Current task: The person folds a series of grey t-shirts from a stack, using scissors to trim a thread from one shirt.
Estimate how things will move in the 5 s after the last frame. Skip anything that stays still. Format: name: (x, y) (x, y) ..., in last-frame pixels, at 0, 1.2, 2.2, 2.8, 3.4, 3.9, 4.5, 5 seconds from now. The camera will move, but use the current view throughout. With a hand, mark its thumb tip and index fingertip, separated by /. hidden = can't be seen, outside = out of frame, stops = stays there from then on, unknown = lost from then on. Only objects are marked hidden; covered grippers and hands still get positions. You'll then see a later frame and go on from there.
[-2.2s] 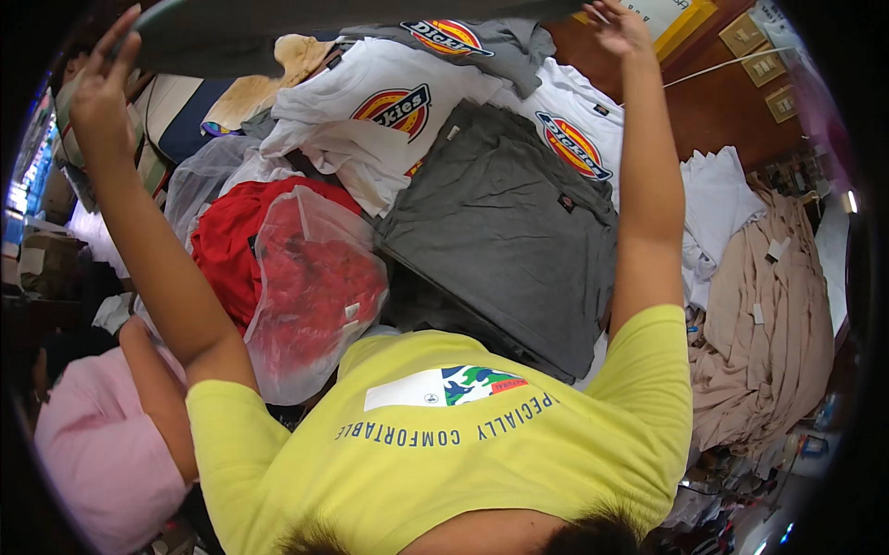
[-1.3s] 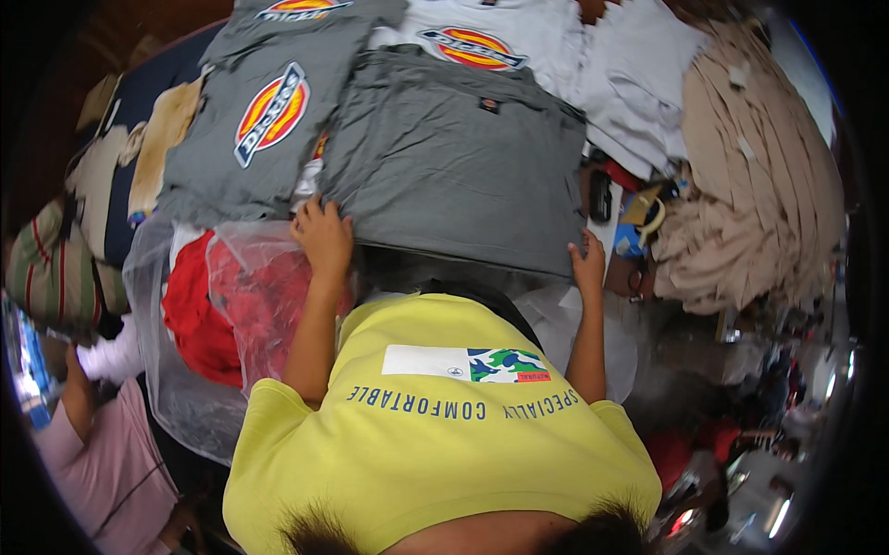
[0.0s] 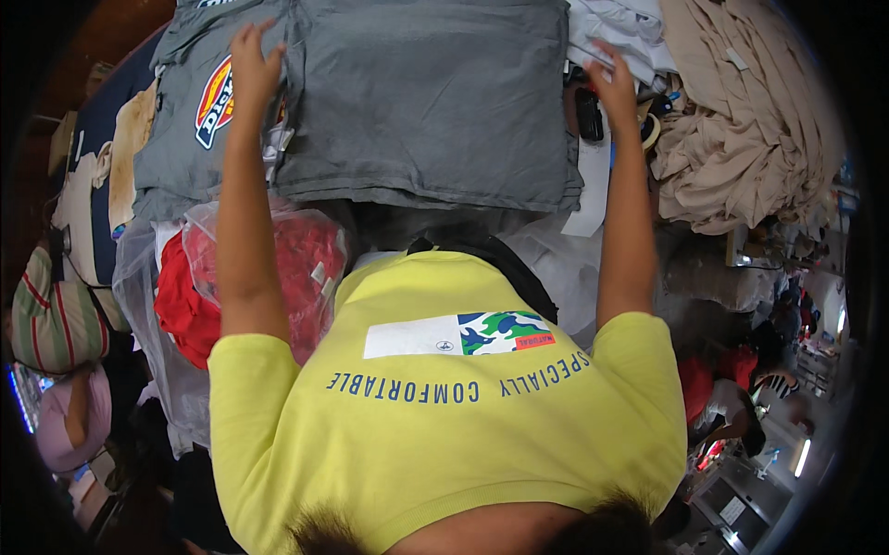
grey Dickies t-shirt: (428, 97) (435, 126) (426, 99) (411, 92) (433, 81) (486, 53) (457, 79) (456, 85)
left hand: (289, 42)/(279, 18) (245, 171)/(248, 166) (374, 173)/(362, 140) (256, 127)/(258, 109) (298, 154)/(294, 141) (465, 145)/(474, 154) (473, 157)/(467, 170) (462, 148)/(459, 150)
right hand: (598, 69)/(609, 54) (578, 212)/(579, 204) (492, 186)/(493, 153) (492, 153)/(494, 136) (483, 148)/(491, 136) outside (633, 458)/(746, 472) (686, 182)/(689, 175)

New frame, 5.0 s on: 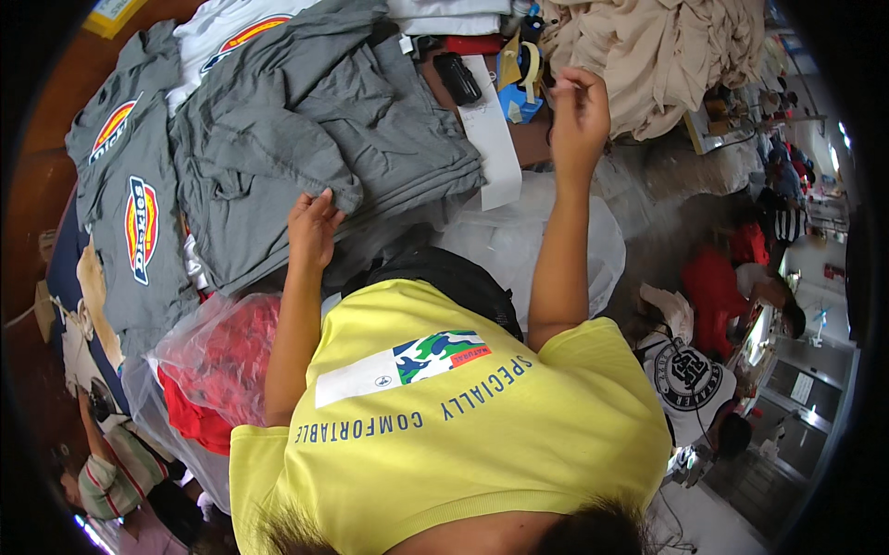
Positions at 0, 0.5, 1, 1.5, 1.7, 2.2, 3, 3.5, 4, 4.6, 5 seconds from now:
grey Dickies t-shirt: (299, 132) (290, 139) (288, 141) (285, 141) (284, 145) (284, 141) (281, 138) stops
black-handled scissors: (561, 140) (566, 149) (432, 218) (402, 215) (401, 217) (399, 214) (385, 205) (453, 166) (489, 121) (499, 138) (499, 138)
left hand: (327, 189)/(327, 191) (345, 197)/(331, 186) (357, 198)/(349, 187) (351, 199)/(342, 178) (350, 199)/(339, 180) (350, 198)/(342, 196) (346, 194)/(337, 191) (310, 171)/(310, 170) (392, 193)/(379, 154) (332, 201)/(318, 198) (246, 181)/(244, 188)
right hand: (564, 95)/(565, 85) (561, 156)/(568, 143) (431, 239)/(433, 204) (403, 244)/(407, 198) (402, 242)/(405, 197) (402, 240)/(408, 196) (391, 235)/(398, 191) (462, 184)/(462, 153) (498, 122)/(500, 109) (398, 104)/(396, 97) (433, 137)/(433, 134)

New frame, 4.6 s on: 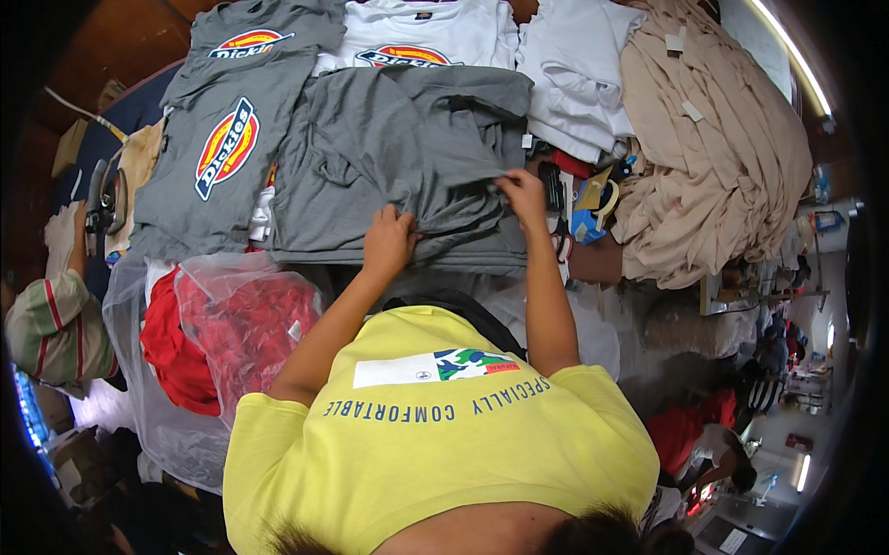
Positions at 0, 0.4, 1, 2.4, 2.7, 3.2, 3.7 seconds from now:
grey Dickies t-shirt: (403, 153) (416, 155) (420, 150) (324, 247) (286, 277) (404, 154) (400, 155)
left hand: (418, 234)/(409, 225) (376, 176)/(369, 180) (451, 251)/(455, 232) (135, 293)/(130, 230) (96, 129)/(104, 80) (333, 169)/(320, 140) (346, 173)/(349, 142)
right hand: (503, 186)/(503, 179) (524, 226)/(524, 223) (431, 80)/(438, 46) (476, 257)/(476, 230) (537, 257)/(531, 259) (487, 244)/(495, 225) (532, 195)/(530, 185)

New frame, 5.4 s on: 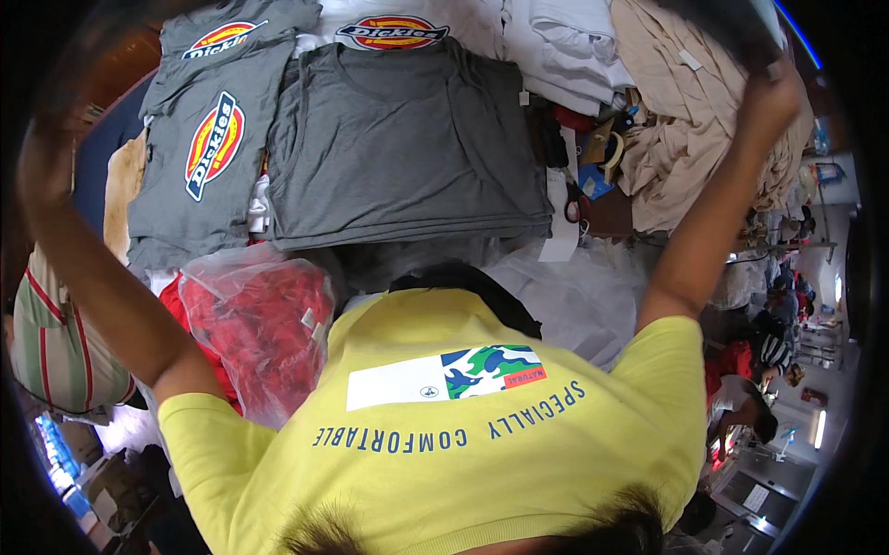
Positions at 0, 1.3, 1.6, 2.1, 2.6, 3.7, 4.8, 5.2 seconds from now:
grey Dickies t-shirt: (722, 25) (393, 153) (388, 153) (402, 155) (418, 145) (391, 154) (404, 204) (380, 230)
left hand: (100, 85)/(107, 61) (258, 240)/(249, 227) (255, 242)/(245, 228) (247, 229)/(246, 221) (292, 152)/(274, 135) (322, 160)/(314, 149) (337, 196)/(377, 202) (266, 265)/(301, 236)
right hand: (725, 51)/(738, 56) (546, 209)/(553, 197) (551, 210)/(555, 199) (567, 201)/(557, 199) (528, 146)/(528, 142) (458, 171)/(462, 154) (444, 201)/(444, 210) (520, 216)/(505, 201)

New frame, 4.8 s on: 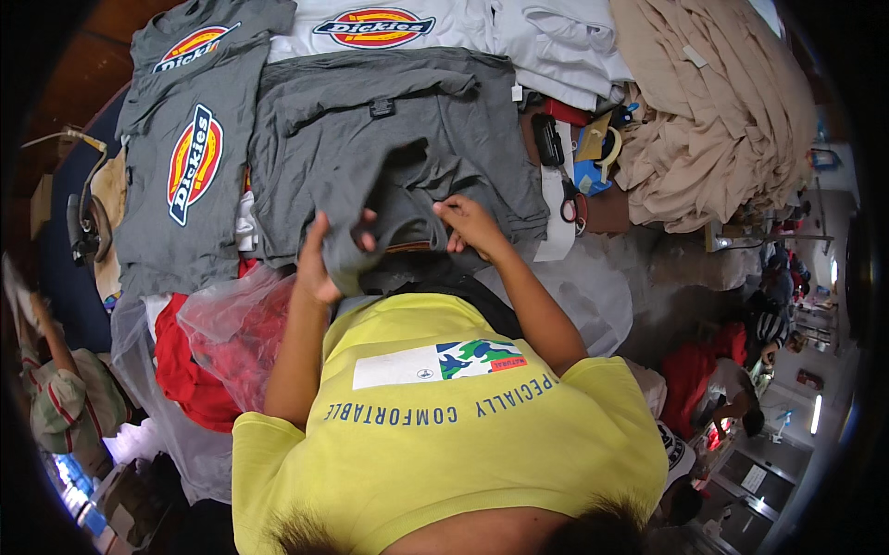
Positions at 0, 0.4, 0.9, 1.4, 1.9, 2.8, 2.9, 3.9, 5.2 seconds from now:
grey Dickies t-shirt: (396, 215) (374, 253) (405, 267) (407, 183) (409, 172) (405, 191) (406, 192) (412, 182) (408, 185)
left hand: (326, 217)/(368, 218) (262, 309)/(293, 269) (238, 291)/(262, 275) (267, 114)/(283, 110) (293, 82)/(320, 87) (305, 267)/(300, 258) (306, 268)/(300, 258) (298, 172)/(286, 175) (303, 132)/(303, 126)
right hand: (437, 207)/(437, 215) (517, 225)/(501, 207) (597, 246)/(572, 239) (534, 93)/(519, 89) (510, 69)/(490, 72) (521, 258)/(532, 246) (524, 257)/(535, 245) (524, 149)/(528, 142) (502, 95)/(488, 99)

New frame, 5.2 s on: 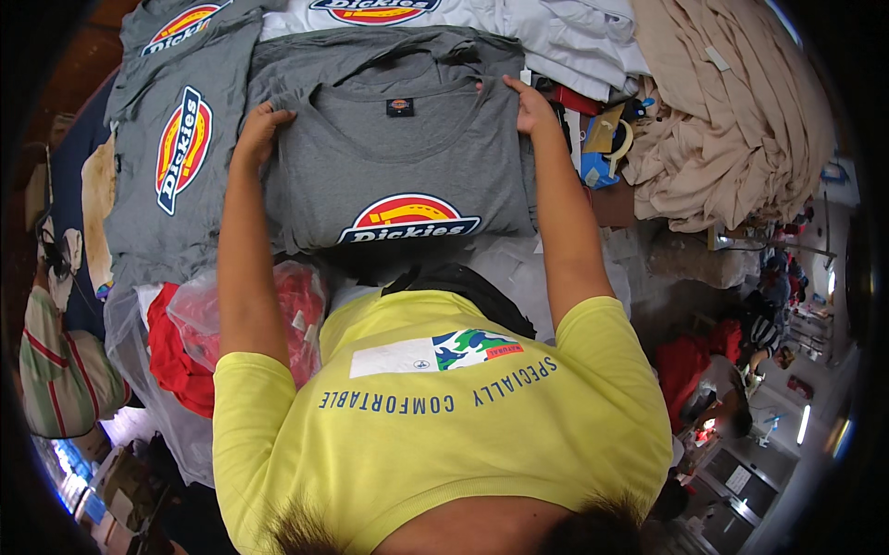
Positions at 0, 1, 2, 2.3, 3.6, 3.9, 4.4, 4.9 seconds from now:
left hand: (292, 115)/(293, 109) (325, 116)/(310, 84) (306, 71)/(289, 71) (287, 74)/(274, 72) (155, 157)/(150, 159) (255, 115)/(260, 121) (278, 106)/(290, 113) (250, 80)/(289, 85)
right hand: (505, 76)/(490, 80) (466, 109)/(473, 81) (467, 61)/(480, 56) (460, 66)/(477, 60) (513, 80)/(513, 89) (513, 86)/(513, 96) (508, 77)/(502, 82) (517, 51)/(480, 65)

